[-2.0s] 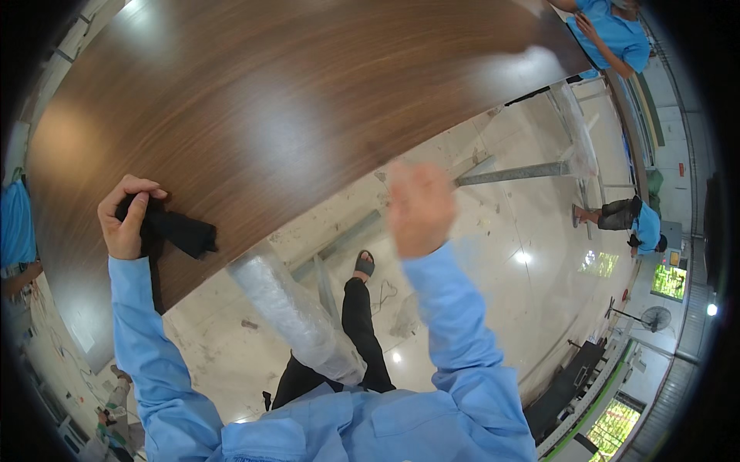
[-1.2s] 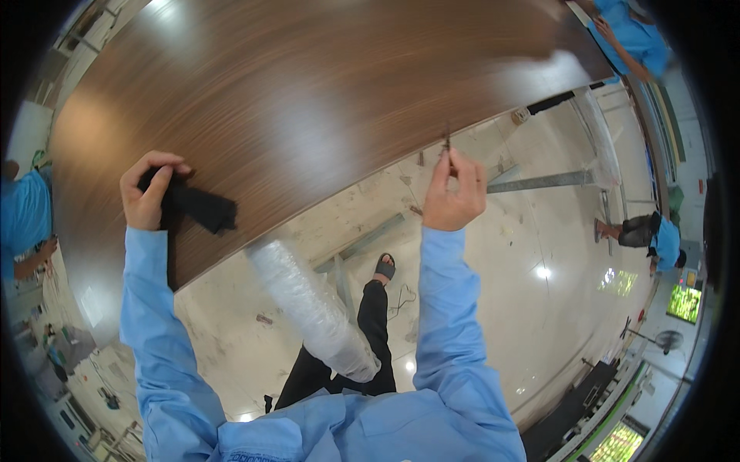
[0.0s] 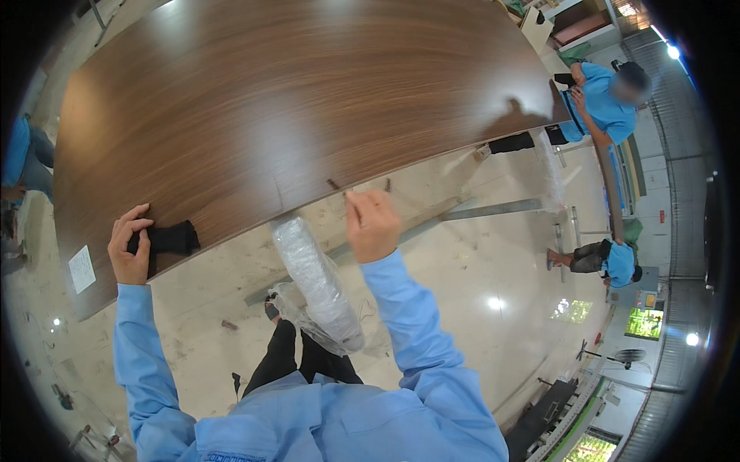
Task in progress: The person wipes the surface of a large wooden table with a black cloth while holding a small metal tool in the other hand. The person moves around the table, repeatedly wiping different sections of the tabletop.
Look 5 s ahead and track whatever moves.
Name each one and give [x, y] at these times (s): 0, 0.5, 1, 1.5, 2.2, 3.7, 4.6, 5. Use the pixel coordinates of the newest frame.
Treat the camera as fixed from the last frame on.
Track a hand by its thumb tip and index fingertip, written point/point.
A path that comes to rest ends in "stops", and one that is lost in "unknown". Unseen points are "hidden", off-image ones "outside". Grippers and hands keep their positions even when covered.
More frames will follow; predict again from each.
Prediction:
black cloth: [164, 239] [161, 240] [164, 240] [168, 239] [170, 238] [135, 276] [214, 232] [316, 176]
small flat metal blade: [340, 191] [350, 187] [361, 183] [371, 179] [402, 165] [216, 243] [432, 166] [419, 173]
left hand: [142, 232]/[146, 226] [139, 231]/[144, 225] [141, 231]/[146, 224] [144, 230]/[149, 224] [145, 230]/[150, 223] [118, 278]/[116, 269] [237, 247]/[248, 225] [331, 200]/[357, 184]
right hand: [362, 198]/[365, 193] [376, 188]/[379, 184] [382, 185]/[383, 177] [374, 188]/[376, 182] [402, 177]/[403, 173] [247, 245]/[242, 243] [434, 174]/[436, 169] [417, 182]/[420, 177]

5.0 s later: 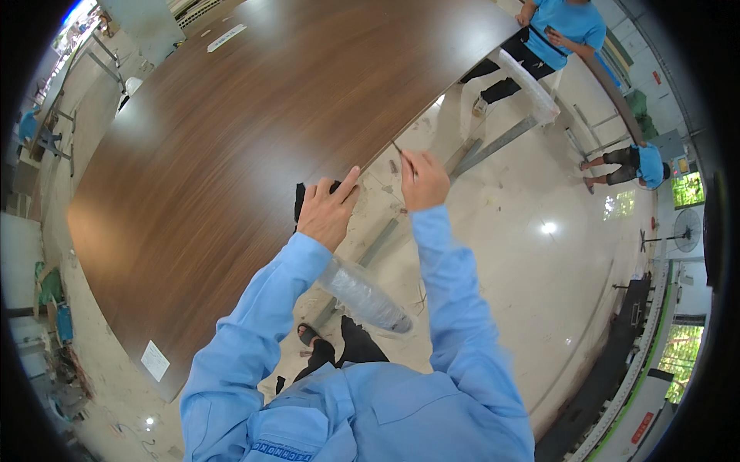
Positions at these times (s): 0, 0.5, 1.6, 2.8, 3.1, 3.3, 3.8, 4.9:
black cloth: [314, 199] [317, 187] [254, 291] [259, 279] [252, 287] [221, 327] [202, 362] [202, 364]
small flat metal blade: [401, 152] [385, 188] [418, 109] [339, 210] [318, 240] [368, 175] [328, 208] [273, 276]
left hand: [337, 212]/[352, 188] [339, 194]/[346, 174] [253, 275]/[255, 246] [264, 279]/[261, 252] [259, 290]/[256, 260] [229, 330]/[226, 302] [208, 364]/[201, 341] [211, 367]/[205, 345]
right hand: [403, 161]/[404, 156] [388, 203]/[390, 192] [415, 120]/[418, 112] [360, 206]/[357, 199] [337, 230]/[329, 224] [363, 190]/[361, 181] [327, 229]/[319, 216] [299, 269]/[289, 264]

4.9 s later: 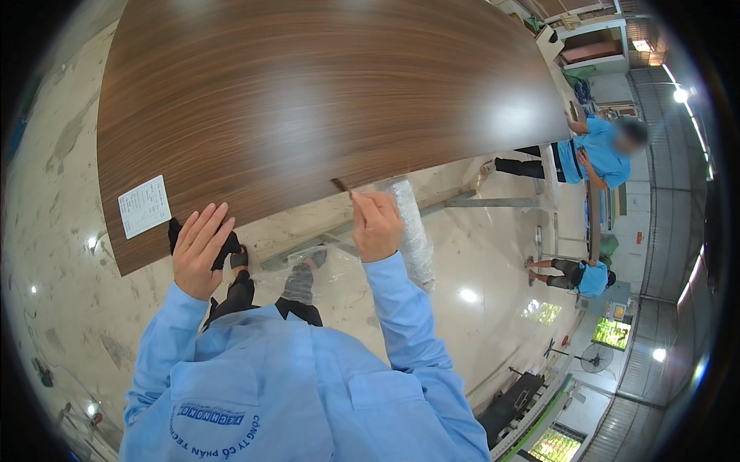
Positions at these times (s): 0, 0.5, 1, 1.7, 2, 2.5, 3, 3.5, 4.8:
black cloth: [205, 241] [207, 245] [125, 257] [134, 251] [137, 251] [138, 250] [135, 247] [212, 215] [178, 229]
small flat metal blade: [345, 189] [350, 186] [345, 185] [289, 209] [347, 193] [272, 210] [425, 179] [412, 189] hidden
left hand: [210, 251]/[231, 219] [213, 250]/[232, 219] [112, 246]/[107, 234] [130, 244]/[135, 239] [131, 244]/[135, 241] [132, 244]/[136, 240] [128, 239]/[133, 234] [266, 231]/[275, 209] [213, 234]/[224, 213]
right hand: [375, 197]/[373, 187] [368, 200]/[366, 191] [353, 206]/[351, 192] [303, 231]/[300, 215] [334, 211]/[337, 197] [279, 231]/[276, 219] [417, 185]/[421, 180] [400, 190]/[402, 180] [377, 191]/[380, 183]

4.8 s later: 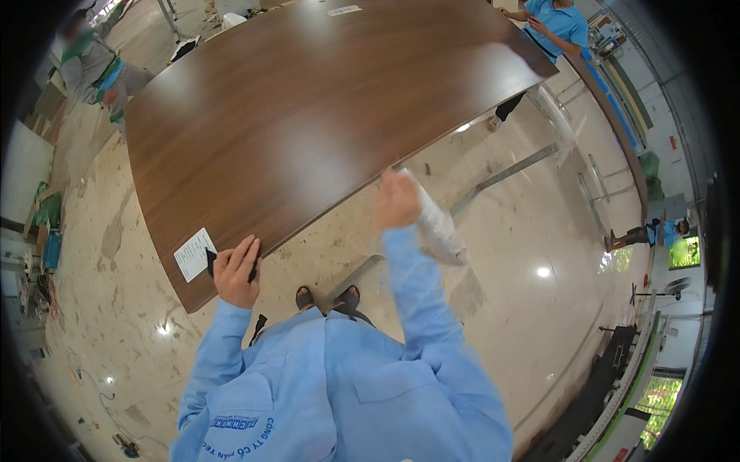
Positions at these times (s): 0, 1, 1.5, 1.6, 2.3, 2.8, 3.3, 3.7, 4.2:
black cloth: [225, 263] [227, 268] [191, 281] [168, 286] [202, 309] [206, 315] [196, 319] stops
small flat metal blade: hidden [340, 194] [311, 216] [315, 211] [261, 259] [275, 246] [256, 263] [232, 277] [211, 302]
left hand: [255, 262]/[258, 241] [238, 259]/[234, 247] [187, 271]/[182, 260] [166, 276]/[160, 265] [205, 298]/[210, 291] [208, 303]/[213, 296] [190, 304]/[199, 296] [188, 305]/[196, 302] [189, 306]/[197, 303]
right hand: [381, 187]/[381, 180] [346, 207]/[343, 196] [318, 231]/[311, 218] [322, 229]/[315, 217] [280, 269]/[269, 259] [277, 264]/[267, 248] [256, 284]/[248, 273] [234, 297]/[224, 288] [224, 312]/[212, 303]

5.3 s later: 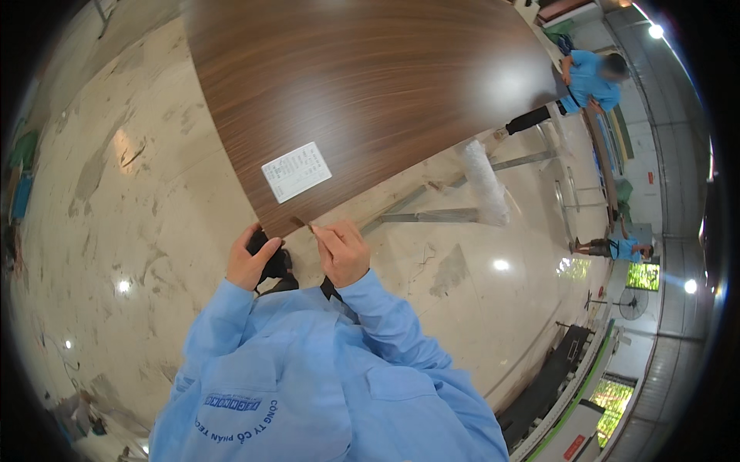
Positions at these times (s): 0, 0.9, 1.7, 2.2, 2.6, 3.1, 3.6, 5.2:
black cloth: [268, 254] [263, 262] [391, 151] [430, 128] [453, 119] [337, 188] [337, 190] [290, 216]
small flat metal blade: [303, 224] [412, 162] [509, 182] [490, 173] [489, 167] [441, 146] hidden [384, 175]
left hand: [276, 240]/[270, 225] [265, 237]/[257, 231] [404, 167]/[424, 138] [436, 134]/[452, 116] [458, 126]/[473, 112] [331, 202]/[362, 165] [335, 205]/[364, 168] [278, 232]/[298, 195]
right hand: [337, 230]/[333, 217] [433, 169]/[430, 161] [501, 181]/[505, 180] [486, 179]/[490, 178] [485, 172]/[487, 171] [456, 155]/[457, 148] [464, 152]/[465, 143] [385, 191]/[389, 186]

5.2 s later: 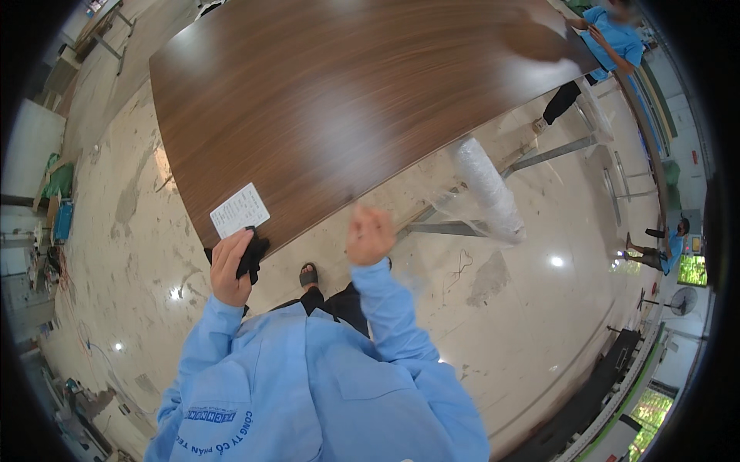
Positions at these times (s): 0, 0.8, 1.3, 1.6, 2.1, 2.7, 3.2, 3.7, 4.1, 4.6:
black cloth: [246, 254] [231, 299] [207, 307] [177, 241] [185, 231] [189, 173] [222, 164] stops
small flat metal blade: [353, 199] [277, 249] [268, 250] [239, 268] [251, 278] [264, 289] [266, 280] [265, 284] [257, 290] [266, 291]
left hand: [240, 268]/[249, 234] [225, 288]/[224, 280] [202, 298]/[199, 290] [173, 231]/[171, 224] [185, 221]/[187, 211] [191, 172]/[189, 155] [226, 163]/[226, 146] stops
right hand: [358, 216]/[357, 210] [290, 257]/[279, 246] [280, 257]/[276, 248] [249, 281]/[245, 278] [252, 295]/[243, 286] [266, 284]/[274, 285] [261, 277]/[271, 280] [263, 282]/[271, 285] [255, 296]/[259, 293] [266, 287]/[266, 287]

